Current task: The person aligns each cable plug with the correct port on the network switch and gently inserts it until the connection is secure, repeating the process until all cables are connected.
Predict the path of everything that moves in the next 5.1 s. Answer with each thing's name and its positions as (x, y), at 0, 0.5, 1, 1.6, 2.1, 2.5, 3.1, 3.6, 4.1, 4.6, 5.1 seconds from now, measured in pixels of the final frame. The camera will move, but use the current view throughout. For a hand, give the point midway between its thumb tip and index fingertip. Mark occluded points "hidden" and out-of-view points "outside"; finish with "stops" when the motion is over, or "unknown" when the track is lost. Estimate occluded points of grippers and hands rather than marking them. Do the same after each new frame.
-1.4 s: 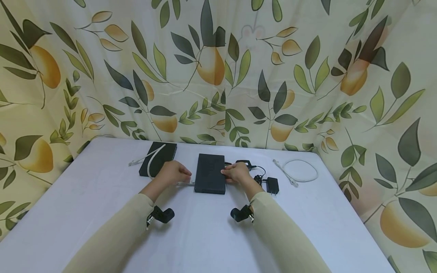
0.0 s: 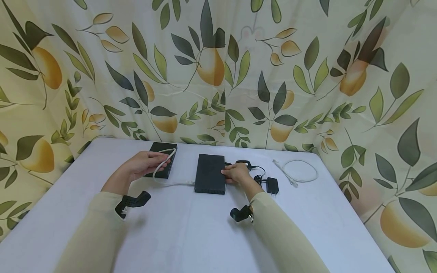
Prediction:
black network switch: (210, 174) (210, 174) (210, 174) (212, 176) (213, 174) (212, 171) (212, 170) (210, 174) (210, 175) (206, 182) (202, 189)
white ethernet cable: (165, 160) (186, 159) (189, 156) (212, 160) (220, 168) (222, 172) (223, 174) (224, 174) (223, 174) (220, 180) (216, 188)
left hand: (176, 158) (194, 157) (197, 155) (220, 164) (227, 173) (229, 178) (231, 180) (207, 166) (206, 173) (202, 180) (197, 188)
right hand: (231, 170) (231, 170) (231, 170) (231, 171) (230, 171) (232, 168) (230, 170) (230, 171) (230, 172) (227, 179) (224, 187)

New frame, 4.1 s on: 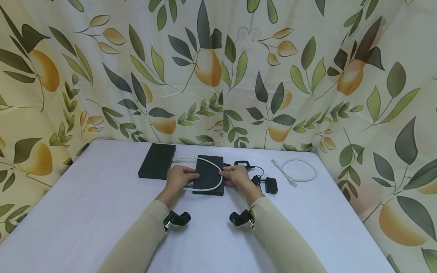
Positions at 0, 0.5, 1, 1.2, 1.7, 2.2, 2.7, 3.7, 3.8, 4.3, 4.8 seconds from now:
black network switch: (208, 175) (205, 182) (201, 190) (199, 193) (199, 194) (198, 187) (199, 176) (200, 162) stops
white ethernet cable: (222, 174) (218, 182) (213, 191) (212, 194) (212, 195) (208, 188) (207, 174) (205, 156) stops
left hand: (205, 174) (201, 181) (196, 188) (194, 191) (194, 192) (193, 184) (195, 174) (197, 159) (197, 159) (168, 143) (156, 154)
right hand: (228, 172) (226, 179) (222, 188) (221, 190) (221, 191) (219, 184) (219, 174) (219, 160) stops

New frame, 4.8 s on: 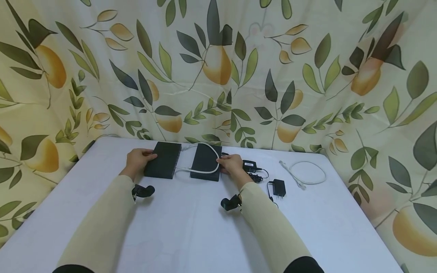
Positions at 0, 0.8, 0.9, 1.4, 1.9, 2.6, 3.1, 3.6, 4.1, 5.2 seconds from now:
black network switch: (163, 160) (151, 180) (151, 183) (154, 201) (154, 201) (154, 201) (154, 202) (160, 202) (174, 205) (202, 207)
white ethernet cable: (218, 160) (218, 160) (218, 160) (218, 161) (164, 156) stops
left hand: (162, 153) (151, 171) (150, 175) (153, 192) (153, 192) (153, 192) (153, 191) (158, 193) (171, 196) (199, 197)
right hand: (226, 160) (226, 160) (226, 160) (226, 159) (228, 158) (194, 186) (180, 194) (186, 194) (200, 196) (227, 199)

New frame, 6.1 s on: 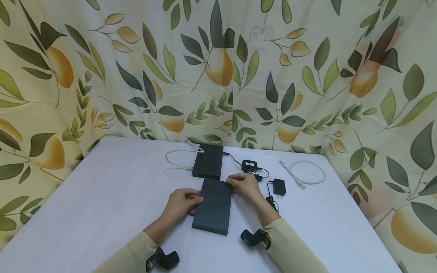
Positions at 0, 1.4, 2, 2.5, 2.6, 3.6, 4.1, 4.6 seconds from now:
black network switch: (213, 206) (210, 205) (213, 203) (213, 203) (213, 203) (216, 198) (218, 192) (217, 192)
left hand: (210, 196) (198, 202) (199, 191) (198, 190) (196, 190) (203, 192) (205, 186) (204, 185)
right hand: (236, 180) (242, 191) (246, 204) (239, 190) (240, 191) (247, 197) (248, 191) (262, 186)

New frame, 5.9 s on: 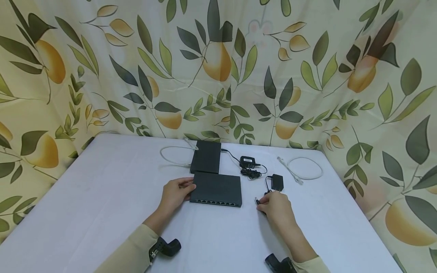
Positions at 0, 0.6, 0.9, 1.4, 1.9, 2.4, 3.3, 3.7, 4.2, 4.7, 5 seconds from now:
right hand: (267, 206) (258, 212) (254, 215) (247, 215) (245, 213) (247, 209) (246, 209) (246, 209) (246, 205) (247, 201) (247, 200)

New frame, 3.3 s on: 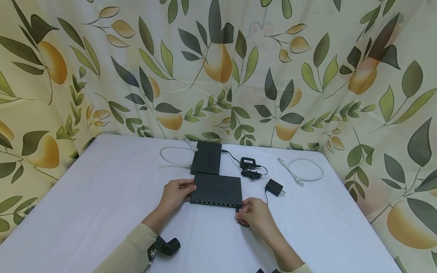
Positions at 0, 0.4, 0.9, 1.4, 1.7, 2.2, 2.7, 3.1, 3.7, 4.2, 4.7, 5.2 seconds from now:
white ethernet cable: (304, 170) (304, 170) (304, 170) (304, 170) (304, 170) (304, 170) (304, 170) (300, 172) (300, 173) (304, 183) (306, 197) (306, 209)
right hand: (247, 211) (246, 211) (247, 207) (247, 203) (247, 201) (251, 194) (290, 162) (297, 168) (297, 170) (300, 177) (304, 187) (300, 194)

